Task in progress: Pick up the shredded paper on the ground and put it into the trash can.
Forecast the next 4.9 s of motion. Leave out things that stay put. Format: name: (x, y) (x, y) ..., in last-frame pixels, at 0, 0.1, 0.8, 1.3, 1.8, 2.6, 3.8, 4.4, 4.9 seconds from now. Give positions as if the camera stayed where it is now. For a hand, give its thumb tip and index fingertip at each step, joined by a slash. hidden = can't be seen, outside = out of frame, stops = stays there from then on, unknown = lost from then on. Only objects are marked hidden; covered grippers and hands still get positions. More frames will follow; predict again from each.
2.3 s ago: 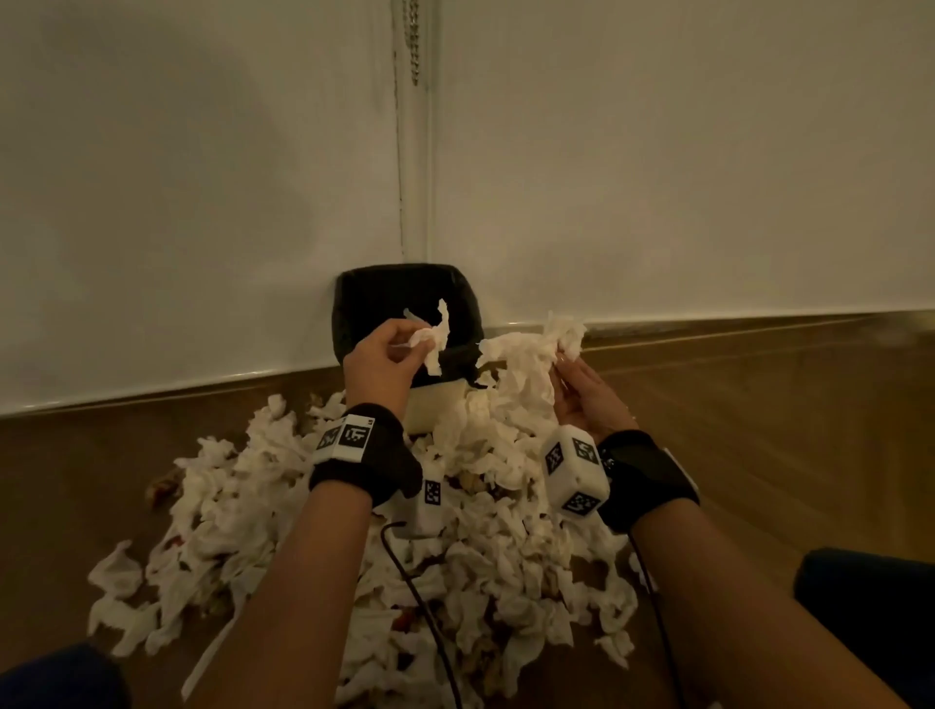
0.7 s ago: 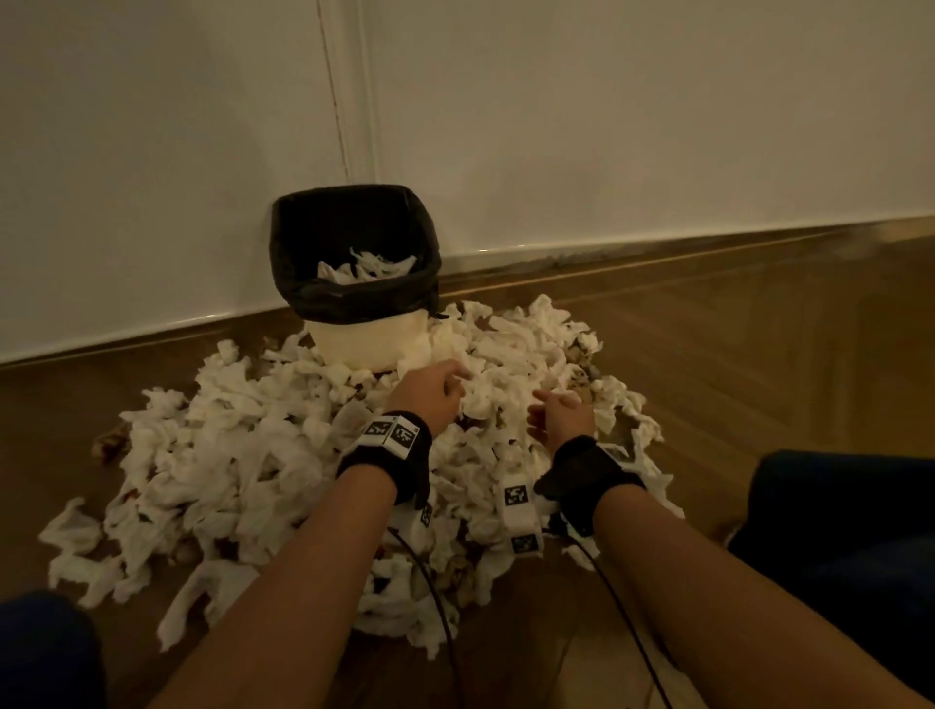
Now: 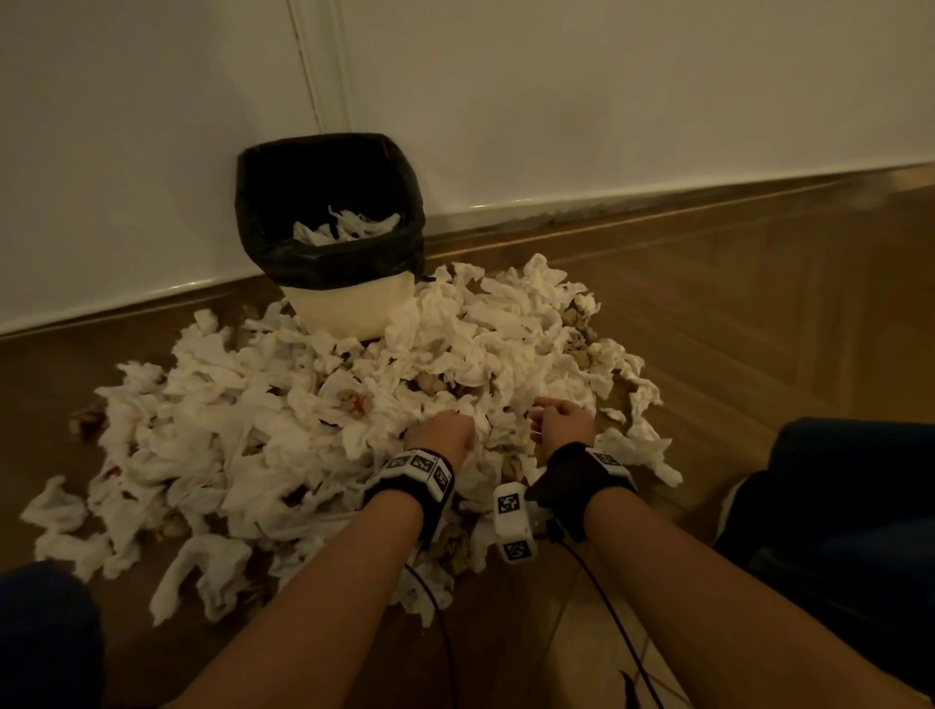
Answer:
crumpled white paper piece: hidden hidden (446, 380) (416, 363) (402, 309) (304, 192) hidden hidden hidden
small white paper scrap: hidden hidden hidden (543, 408) (527, 335) (384, 185) hidden hidden hidden
long crumpled white paper piece: hidden hidden hidden hidden hidden hidden hidden (428, 382) (402, 363)
left hand: (463, 436)/(466, 435) (463, 420)/(473, 404) (442, 385)/(453, 377) (418, 369)/(427, 350) (404, 321)/(412, 291) (296, 196)/(282, 181) (450, 413)/(452, 395) (428, 374)/(425, 379) (395, 370)/(419, 350)
right hand: (549, 411)/(533, 404) (552, 414)/(536, 404) (511, 422)/(506, 422) (549, 405)/(543, 405) (527, 334)/(514, 331) (369, 187)/(380, 185) (480, 389)/(473, 392) (499, 396)/(490, 399) (469, 471)/(487, 441)

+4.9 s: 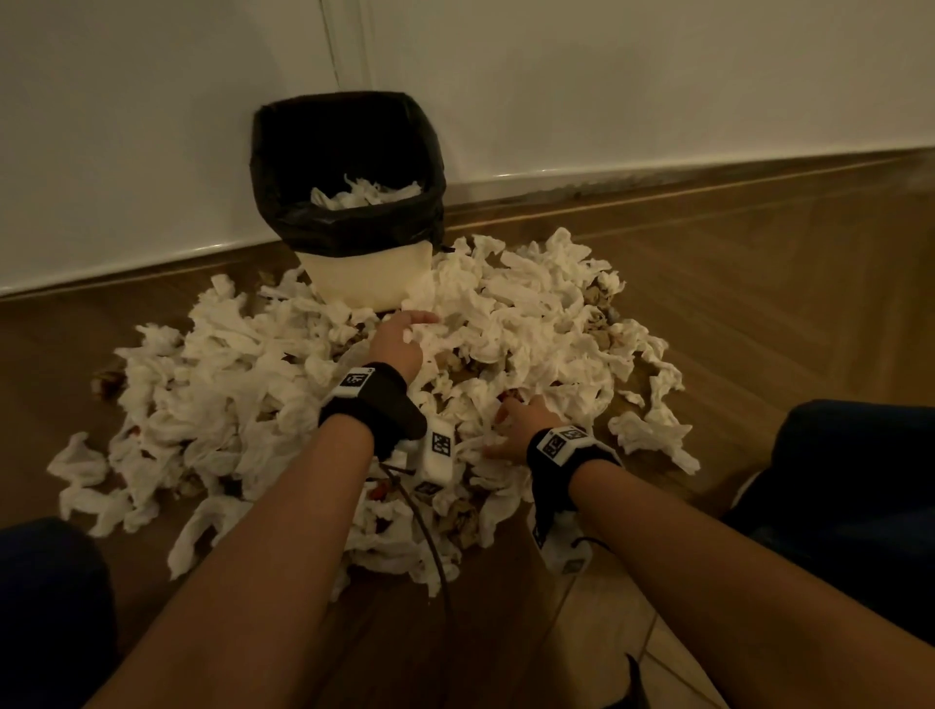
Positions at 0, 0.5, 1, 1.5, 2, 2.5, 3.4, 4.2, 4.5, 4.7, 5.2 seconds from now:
long crumpled white paper piece: (419, 336) (405, 335) (409, 321) (392, 246) (337, 143) (280, 137) hidden hidden hidden hidden hidden
crumpled brown paper ball: hidden hidden (535, 352) (556, 266) (525, 47) (407, 122) hidden hidden hidden hidden hidden
left hand: (411, 343)/(436, 323) (390, 343)/(406, 315) (407, 322)/(412, 301) (385, 253)/(399, 237) (307, 140)/(313, 111) (281, 139)/(262, 117) (387, 232)/(413, 236) (483, 403)/(490, 373) (483, 394)/(478, 391) (475, 385)/(484, 377) (478, 382)/(476, 377)
right hand: (483, 448)/(502, 419) (506, 391)/(505, 374) (517, 324)/(538, 347) (538, 234)/(556, 261) (511, 35)/(505, 28) (438, 106)/(389, 95) (508, 251)/(488, 251) (515, 409)/(511, 392) (535, 405)/(533, 398) (534, 403)/(534, 401) (538, 397)/(533, 398)

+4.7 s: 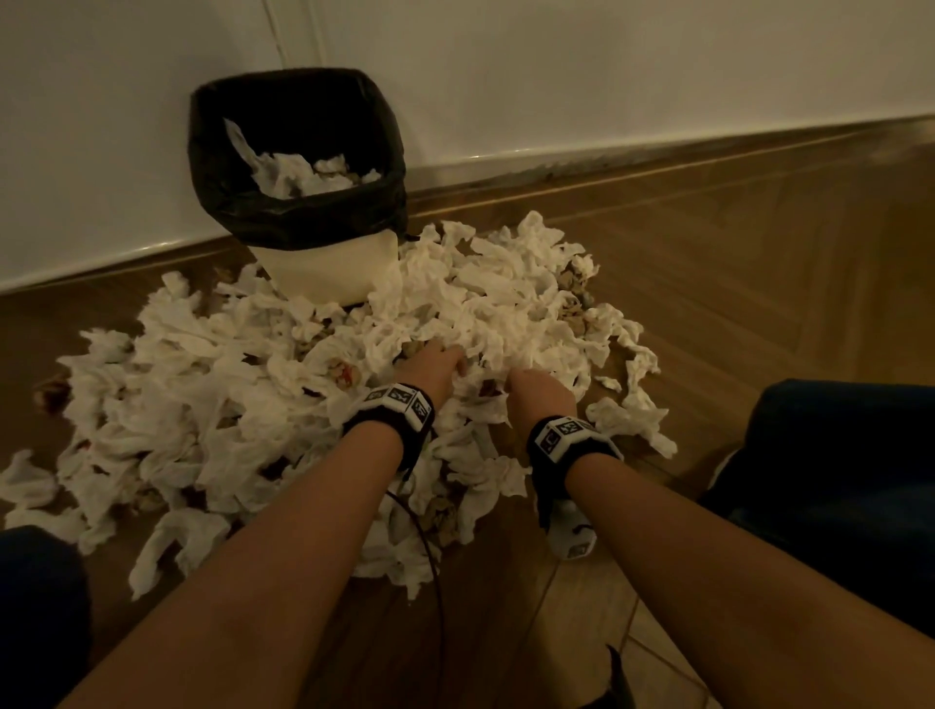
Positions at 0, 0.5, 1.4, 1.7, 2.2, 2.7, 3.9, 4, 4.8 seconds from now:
white paper wad: hidden hidden (401, 337) (406, 330) (369, 247) (295, 121) hidden hidden hidden
left hand: (447, 378)/(457, 369) (450, 375)/(448, 370) (412, 345)/(400, 330) (382, 327)/(403, 315) (348, 234)/(359, 219) (269, 132)/(244, 99) (446, 387)/(458, 372) (465, 403)/(462, 377) (427, 349)/(433, 346)
right hand: (509, 394)/(508, 391) (512, 388)/(507, 389) (481, 390)/(482, 391) (488, 341)/(480, 329) (466, 216)/(459, 197) (359, 144)/(357, 143) (486, 378)/(485, 387) (495, 377)/(496, 390) (499, 406)/(490, 404)

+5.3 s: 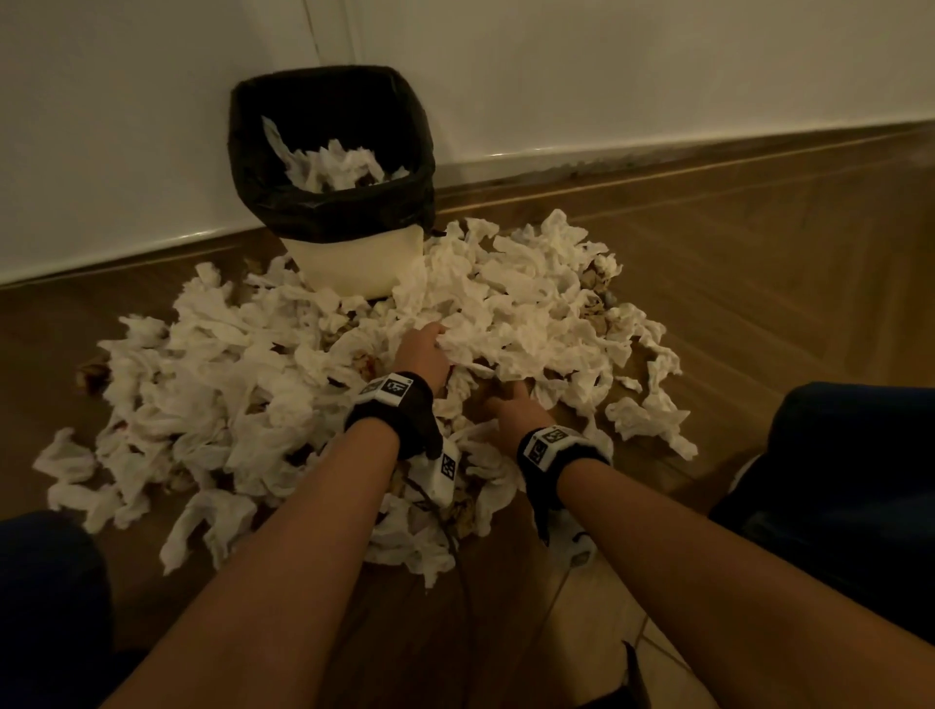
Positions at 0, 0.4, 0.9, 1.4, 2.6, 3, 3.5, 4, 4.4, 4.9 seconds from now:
white paper wad: (444, 339) (434, 340) (424, 322) (424, 323) (285, 80) hidden hidden hidden hidden hidden
white shredded paper bunch: hidden hidden (527, 354) (512, 340) (432, 145) (374, 150) hidden hidden hidden hidden
left hand: (440, 347)/(444, 331) (437, 337)/(433, 335) (438, 311)/(448, 331) (433, 333)/(439, 312) (300, 88)/(284, 61) (321, 106)/(308, 79) (380, 191)/(405, 214) (458, 359)/(469, 343) (460, 367)/(448, 340) (465, 365)/(429, 334)
right hand: (491, 431)/(485, 414) (495, 389)/(486, 386) (531, 319)/(518, 331) (505, 347)/(492, 316) (421, 110)/(415, 80) (373, 113)/(407, 92) (495, 222)/(472, 240) (531, 353)/(510, 356) (516, 367)/(494, 368) (520, 368)/(508, 372)

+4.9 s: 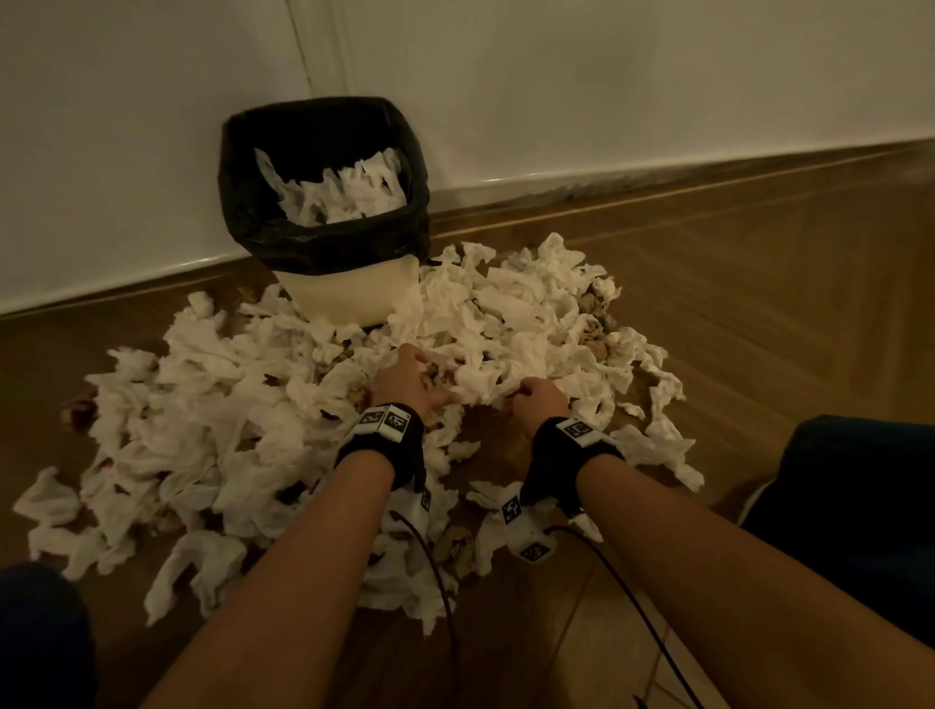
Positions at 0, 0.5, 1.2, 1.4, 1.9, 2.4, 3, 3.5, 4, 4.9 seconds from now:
white and brown paper wad: (434, 374) (423, 348) (414, 348) (406, 346) (395, 318) (367, 257) (312, 119) hidden hidden hidden
left hand: (464, 395)/(427, 363) (438, 348)/(420, 344) (435, 351)/(423, 347) (416, 353)/(420, 338) (438, 343)/(411, 306) (377, 254)/(402, 252) (309, 125)/(307, 95) (322, 166)/(309, 141) (392, 259)/(419, 271) (448, 404)/(463, 410)
right hand: (520, 397)/(508, 401) (500, 410)/(493, 418) (469, 442)/(464, 425) (476, 428)/(473, 428) (492, 390)/(479, 375) (477, 278)/(454, 287) (393, 162)/(382, 155) (392, 166)/(384, 178) (509, 295)/(485, 313) (496, 554)/(472, 474)

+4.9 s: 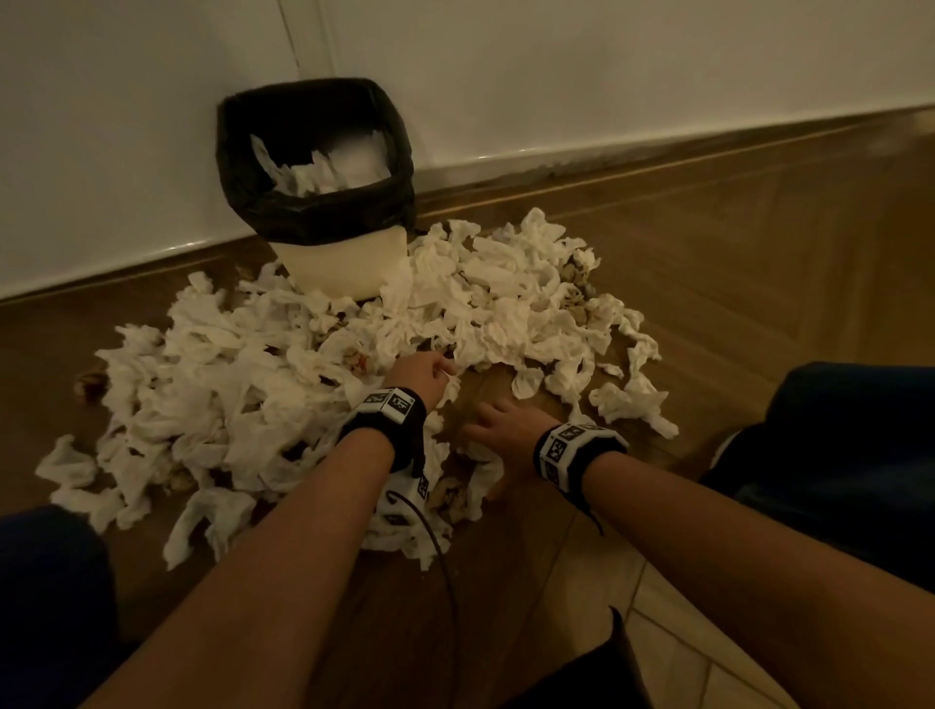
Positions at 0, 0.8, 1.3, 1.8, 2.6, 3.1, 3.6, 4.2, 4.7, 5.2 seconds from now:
small white paper scrap: hidden (446, 380) (442, 375) (440, 373) (391, 276) (336, 166) outside (237, 31) (259, 96) (295, 144)
twisted white paper piece: (484, 471) (513, 398) (506, 389) (519, 381) (552, 270) hidden hidden hidden (395, 96) (356, 148)
left hand: (438, 366)/(452, 372) (445, 387)/(452, 377) (427, 419)/(438, 388) (427, 383)/(442, 365) (379, 287)/(385, 261) (316, 87)/(353, 34) outside outside/(204, 0) (256, 94)/(268, 78) (284, 140)/(294, 121)
right hand: (486, 500)/(462, 431) (508, 394)/(502, 394) (498, 365)/(495, 374) (510, 358)/(499, 369) (545, 219)/(519, 272) outside outside outside (390, 122)/(412, 116) (371, 148)/(376, 98)

